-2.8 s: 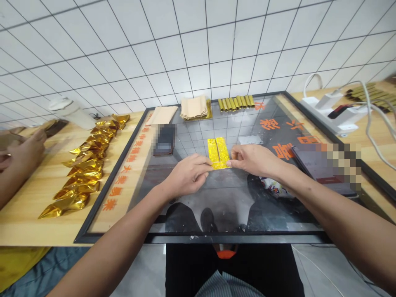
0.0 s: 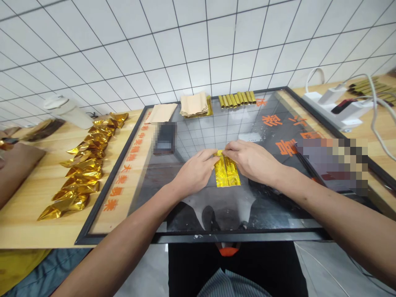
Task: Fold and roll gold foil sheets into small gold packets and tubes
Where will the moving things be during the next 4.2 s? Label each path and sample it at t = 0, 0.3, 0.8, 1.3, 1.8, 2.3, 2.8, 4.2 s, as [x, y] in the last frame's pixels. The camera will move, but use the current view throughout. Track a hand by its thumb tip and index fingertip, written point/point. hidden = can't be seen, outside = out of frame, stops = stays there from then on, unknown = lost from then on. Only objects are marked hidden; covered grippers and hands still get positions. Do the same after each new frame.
folded gold foil sheet: [226, 169] [227, 169] [233, 173] [233, 172] [232, 173] [223, 160] [220, 160] [217, 155]
left hand: [211, 166]/[223, 161] [213, 166]/[224, 163] [216, 171]/[226, 167] [216, 172]/[230, 166] [216, 171]/[228, 166] [207, 166]/[220, 160] [210, 172]/[219, 168] [215, 166]/[215, 170]
right hand: [235, 157]/[225, 158] [233, 151]/[225, 154] [230, 153]/[231, 151] [236, 149]/[235, 150] [235, 150]/[235, 149] [235, 155]/[234, 153] [237, 164]/[228, 167] [228, 159]/[231, 163]

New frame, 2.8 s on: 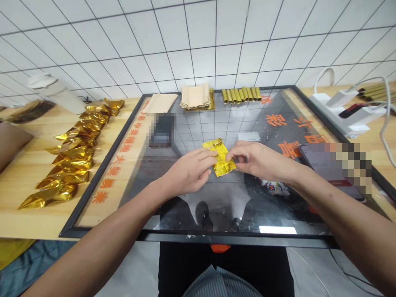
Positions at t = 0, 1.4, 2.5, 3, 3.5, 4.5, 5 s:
left hand: [208, 169]/[218, 166] [214, 163]/[213, 167] [210, 164]/[209, 165] [208, 163]/[209, 163] [211, 163]/[210, 163] [211, 156]/[218, 156] [209, 147]/[207, 136]
right hand: [237, 164]/[227, 165] [228, 157]/[230, 161] [230, 159]/[233, 161] [230, 159]/[232, 159] [229, 159]/[232, 160] [235, 152]/[234, 154] [230, 152]/[227, 139]

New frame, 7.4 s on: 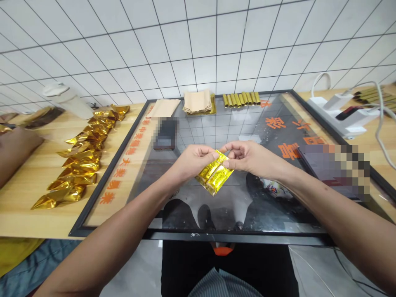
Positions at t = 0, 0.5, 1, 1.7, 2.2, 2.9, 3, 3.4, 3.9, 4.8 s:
folded gold foil sheet: [215, 172] [218, 175] [221, 179] [225, 182] [226, 182] [223, 176] [224, 176] [219, 172] stops
left hand: [222, 156]/[218, 163] [222, 159]/[215, 163] [223, 164]/[219, 164] [225, 162]/[219, 167] [226, 162]/[219, 166] [227, 164]/[218, 168] [227, 164]/[218, 169] [224, 160]/[218, 165] stops
right hand: [221, 166]/[219, 157] [219, 163]/[225, 166] [221, 167]/[227, 168] [222, 166]/[227, 169] [222, 166]/[227, 169] [220, 165]/[228, 167] [220, 165]/[227, 166] [219, 161]/[227, 164] stops

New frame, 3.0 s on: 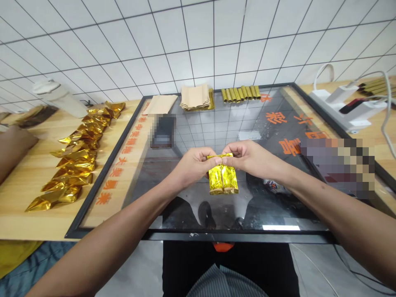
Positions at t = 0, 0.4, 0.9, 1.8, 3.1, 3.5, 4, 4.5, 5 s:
right hand: [218, 163]/[226, 164] [217, 159]/[226, 161] [219, 155]/[227, 162] [218, 156]/[228, 162] [219, 156]/[225, 160] [216, 158]/[225, 160] [219, 156]/[225, 159] stops

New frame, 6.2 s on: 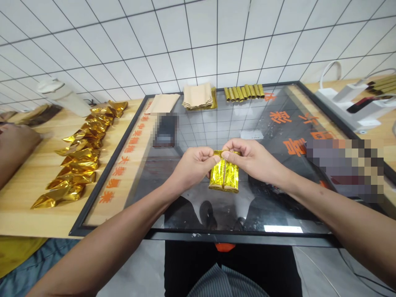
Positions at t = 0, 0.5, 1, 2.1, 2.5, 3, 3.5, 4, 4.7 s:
folded gold foil sheet: [225, 172] [225, 176] [226, 177] [224, 163] [224, 172] [223, 176] [225, 158] [226, 161] [223, 159]
left hand: [227, 160]/[216, 168] [227, 164]/[210, 172] [226, 164]/[214, 173] [221, 153]/[216, 159] [222, 158]/[218, 162] [223, 160]/[218, 165] [223, 166]/[218, 164] [219, 170]/[219, 177] [220, 174]/[218, 175]
right hand: [221, 153]/[226, 159] [219, 156]/[223, 161] [220, 155]/[225, 161] [221, 153]/[228, 155] [222, 154]/[229, 158] [221, 158]/[227, 162] [236, 144]/[236, 141] [231, 167]/[233, 173] [235, 173]/[236, 173]

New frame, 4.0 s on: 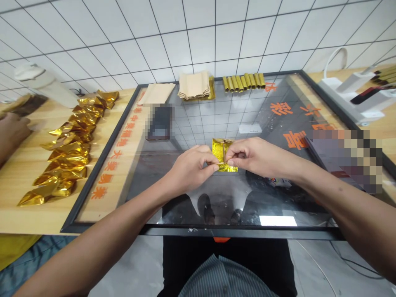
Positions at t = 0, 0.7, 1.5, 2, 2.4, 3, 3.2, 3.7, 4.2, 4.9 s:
left hand: [216, 165]/[216, 172] [217, 168]/[215, 170] [204, 171]/[223, 173] [212, 174]/[225, 174] [211, 176]/[224, 173] [217, 168]/[217, 170] [217, 164]/[217, 170] [217, 163]/[215, 170] [217, 161]/[216, 167] [209, 162]/[207, 167]
right hand: [229, 161]/[231, 167] [232, 167]/[234, 167] [237, 172]/[228, 170] [238, 174]/[228, 172] [239, 174]/[227, 172] [231, 164]/[230, 169] [229, 163]/[230, 169] [225, 164]/[227, 168] [225, 165]/[225, 163] [225, 159]/[228, 164]

